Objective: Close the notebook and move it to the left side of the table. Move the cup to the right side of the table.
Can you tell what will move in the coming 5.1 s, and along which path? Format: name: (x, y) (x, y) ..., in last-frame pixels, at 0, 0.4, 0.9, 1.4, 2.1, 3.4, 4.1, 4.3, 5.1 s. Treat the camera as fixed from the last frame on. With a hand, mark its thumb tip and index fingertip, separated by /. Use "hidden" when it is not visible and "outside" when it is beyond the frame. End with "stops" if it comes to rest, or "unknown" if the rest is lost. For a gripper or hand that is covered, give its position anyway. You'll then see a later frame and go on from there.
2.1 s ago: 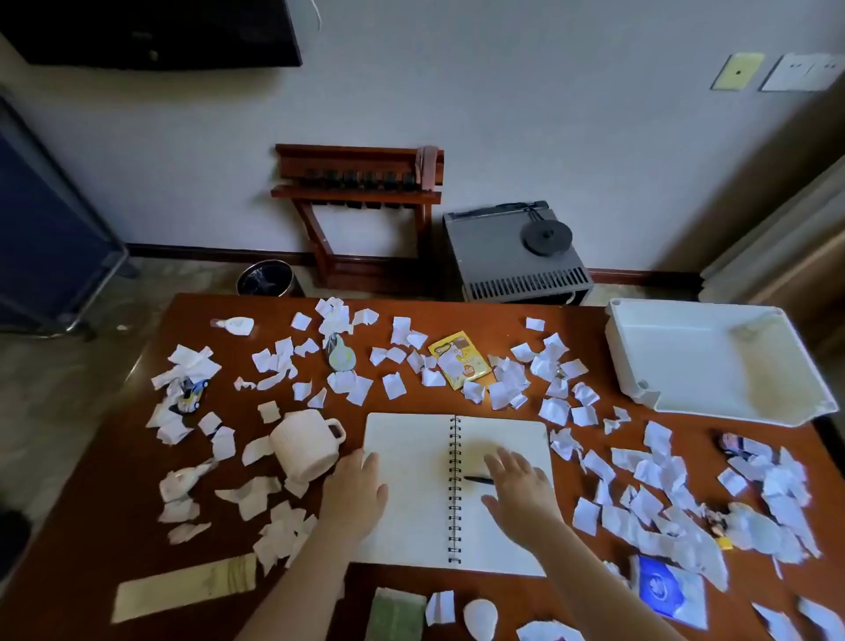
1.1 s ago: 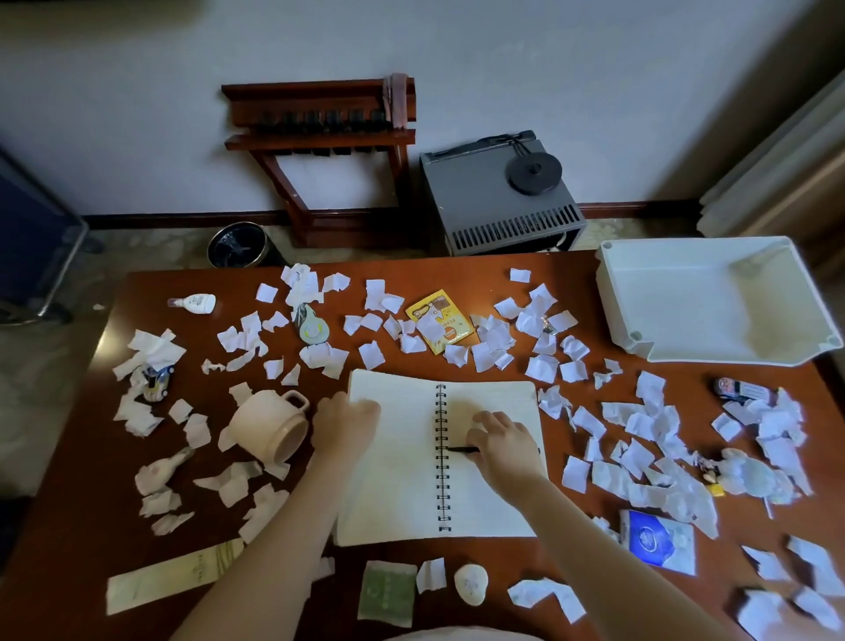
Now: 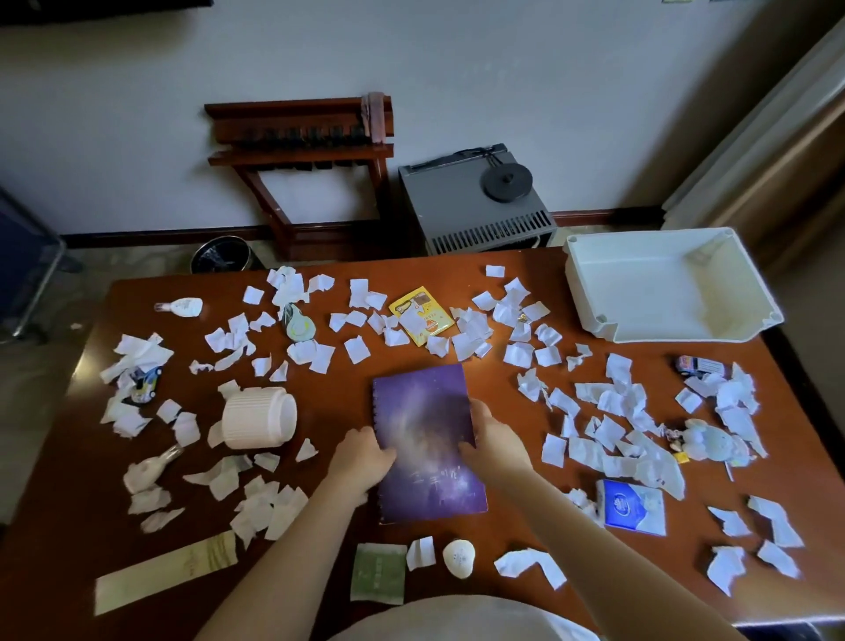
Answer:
purple spiral notebook: (428, 443) (421, 448) (427, 451) (385, 491) (280, 600) (80, 567) (69, 555) (71, 557) (61, 565)
left hand: (392, 443)/(376, 445) (390, 443)/(365, 440) (399, 443)/(388, 438) (346, 482)/(339, 466) (247, 566)/(229, 527) (56, 510)/(73, 497) (61, 515)/(35, 494) (65, 517)/(40, 497) (222, 454)/(234, 453)
right hand: (462, 435)/(464, 397) (447, 470)/(449, 416) (463, 455)/(470, 407) (418, 471)/(438, 417) (313, 553)/(315, 512) (111, 533)/(108, 487) (93, 540)/(103, 498) (106, 535)/(111, 495) (257, 450)/(240, 383)

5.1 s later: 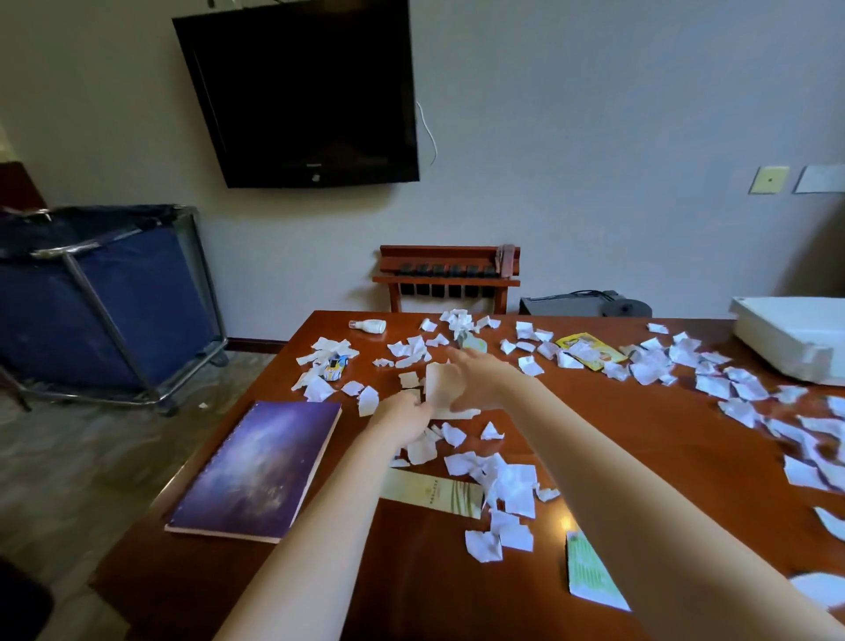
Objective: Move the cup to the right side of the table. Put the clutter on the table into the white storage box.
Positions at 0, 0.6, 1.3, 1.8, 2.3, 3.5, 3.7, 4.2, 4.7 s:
pale pink ribbed mug: (446, 387) (516, 379) (801, 424) outside outside outside outside outside outside
left hand: (423, 402)/(424, 415) (496, 368)/(484, 364) outside/(776, 368) outside outside outside outside outside outside
right hand: (452, 408)/(446, 347) (500, 408)/(530, 358) outside outside outside outside outside outside outside

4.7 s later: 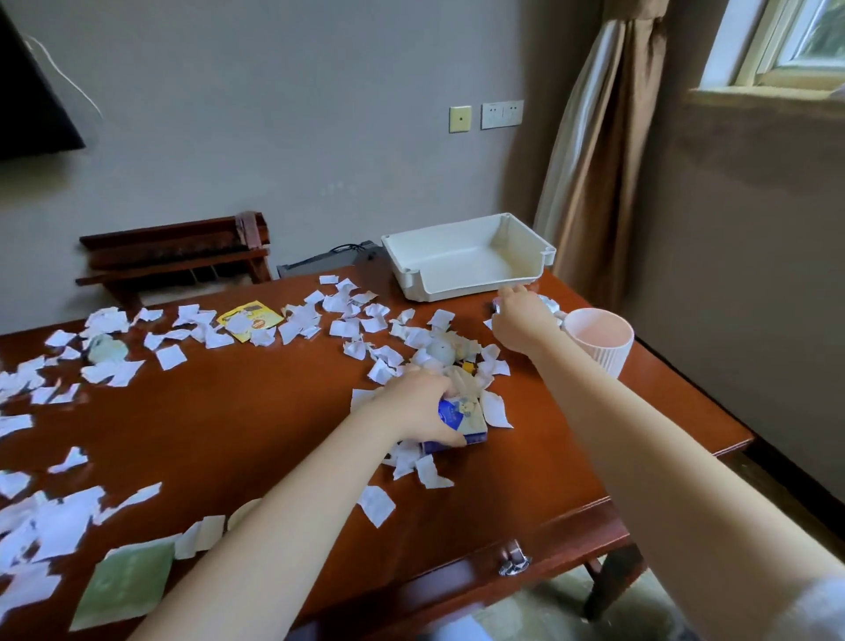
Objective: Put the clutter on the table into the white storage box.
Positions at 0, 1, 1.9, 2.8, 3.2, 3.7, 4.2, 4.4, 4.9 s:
blue and white tissue pack: (457, 420) (393, 317) (307, 317) (427, 267) (410, 266) stops
small dark toy car: hidden (487, 295) (422, 303) (466, 262) (453, 268) (425, 264) stops
left hand: (472, 442)/(449, 406) (407, 336)/(378, 305) (328, 333)/(288, 298) (427, 252)/(411, 241) (405, 241)/(390, 229) (396, 254)/(391, 267) (384, 251)/(371, 253) (382, 279)/(374, 276) (348, 357)/(343, 350)
right hand: (504, 311)/(504, 295) (480, 305)/(479, 292) (397, 295)/(411, 283) (455, 244)/(454, 248) (451, 251)/(458, 244) (433, 270)/(426, 258) (445, 248)/(442, 232) (439, 278)/(433, 275) (436, 366)/(433, 346)

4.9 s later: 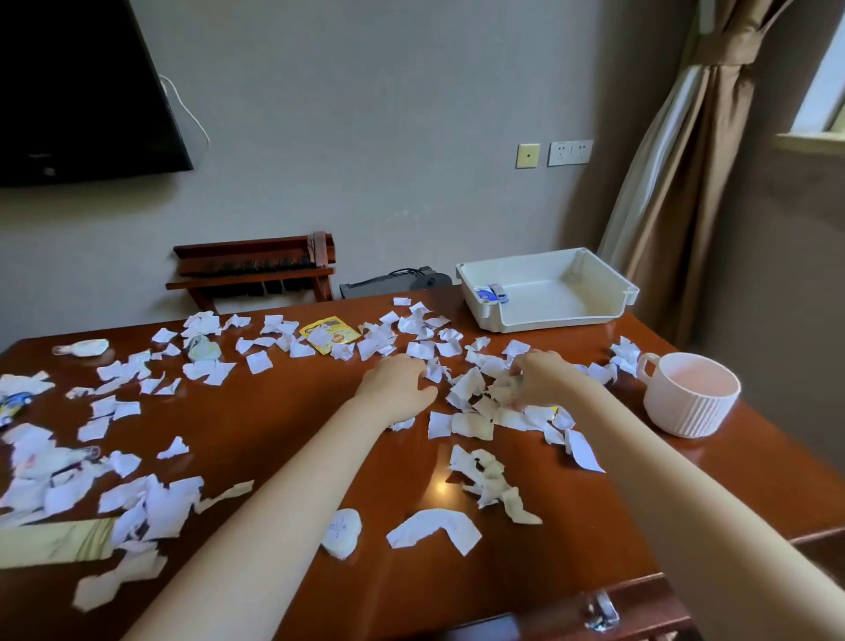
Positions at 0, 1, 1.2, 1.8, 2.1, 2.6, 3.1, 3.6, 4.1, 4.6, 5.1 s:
pale blue plush keychain: (520, 385) (431, 378) (430, 380) (546, 291) (567, 251) (526, 282) (522, 287) stops
small white rounded case: (342, 533) (344, 525) (347, 502) (440, 309) (474, 266) (474, 270) (476, 270) (504, 270) (508, 302) stops
left hand: (432, 379)/(425, 372) (357, 548)/(352, 508) (361, 523)/(351, 486) (453, 324)/(431, 300) (481, 277)/(463, 263) (479, 277)/(466, 265) (481, 279)/(470, 266) (483, 273)/(476, 251) (474, 284)/(464, 286) (387, 290)/(377, 291) (285, 330)/(277, 330)
right hand: (515, 397)/(511, 376) (403, 386)/(421, 368) (400, 388)/(420, 368) (524, 281)/(540, 275) (545, 242)/(560, 240) (519, 271)/(522, 276) (518, 263)/(528, 264) (503, 267)/(507, 266) (512, 297)/(512, 296) (448, 271)/(447, 269) (403, 318)/(404, 313)

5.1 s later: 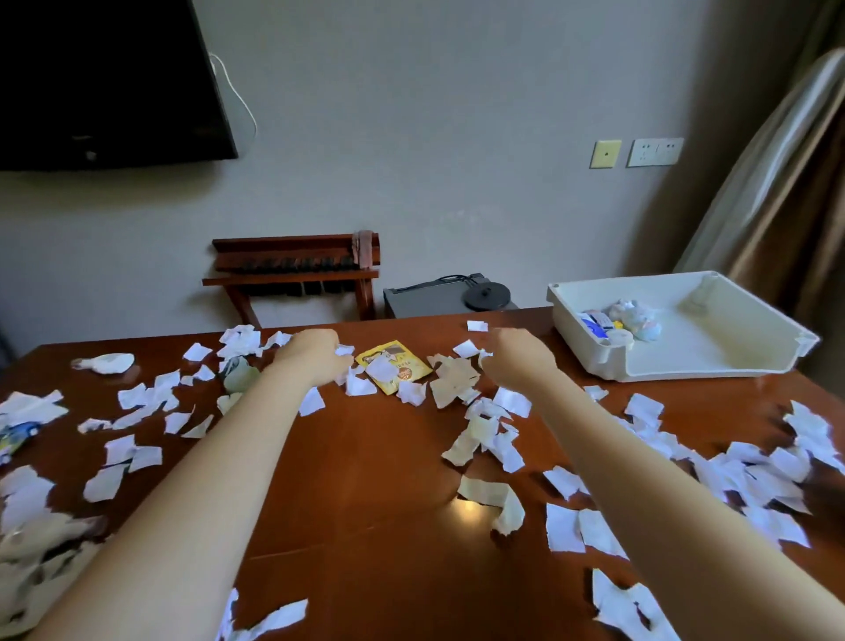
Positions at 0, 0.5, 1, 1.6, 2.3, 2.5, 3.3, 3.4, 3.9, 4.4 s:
yellow snack packet: (392, 366) (405, 374) (402, 366) (400, 341) (448, 305) (537, 282) (611, 282) (609, 287) (643, 292) (666, 356)
small clear packet with dark stripes: hidden (506, 363) (490, 360) (483, 380) (538, 310) (623, 302) (658, 316) (662, 331) hidden hidden
left hand: (345, 362)/(333, 360) (414, 369)/(379, 345) (409, 357)/(394, 349) (402, 324)/(394, 319) (443, 274)/(431, 296) (519, 253)/(514, 272) (598, 256)/(589, 269) (597, 259)/(589, 269) (613, 274)/(604, 274) (598, 330)/(573, 326)
right hand: (491, 354)/(489, 347) (505, 372)/(519, 362) (501, 357)/(494, 351) (480, 386)/(500, 367) (553, 301)/(547, 293) (637, 295)/(628, 292) (667, 310)/(667, 301) (674, 314)/(670, 302) (650, 286)/(661, 285) (698, 341)/(697, 336)

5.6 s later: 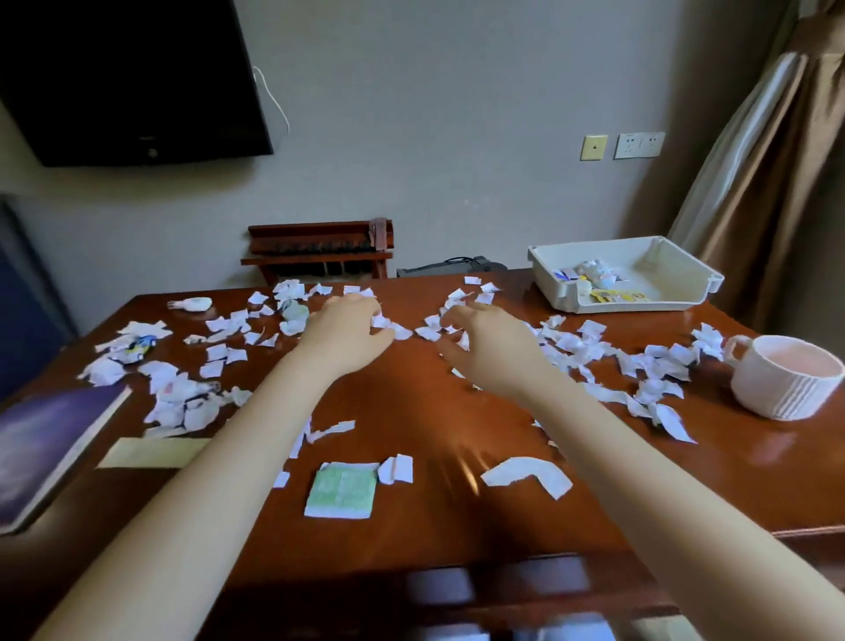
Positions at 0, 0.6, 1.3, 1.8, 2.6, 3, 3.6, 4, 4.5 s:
green square sachet: (342, 489) (331, 480) (332, 442) (385, 368) (636, 263) (584, 286) (586, 296) stops
long pale yellow-green packet: (156, 453) (151, 464) (159, 481) (242, 393) (539, 263) (532, 258) (554, 222) (607, 210) (644, 267)
left hand: (392, 323)/(379, 310) (209, 446)/(207, 416) (214, 464)/(199, 455) (279, 360)/(280, 343) (540, 251)/(535, 259) (531, 244)/(529, 250) (542, 208)/(539, 212) (585, 207)/(588, 210) (551, 272)/(540, 271)
right hand: (438, 331)/(440, 315) (321, 504)/(334, 448) (320, 455)/(332, 416) (384, 369)/(397, 359) (645, 260)/(639, 264) (587, 274)/(578, 281) (591, 248)/(582, 241) (598, 254)/(595, 263) (671, 281)/(665, 285)

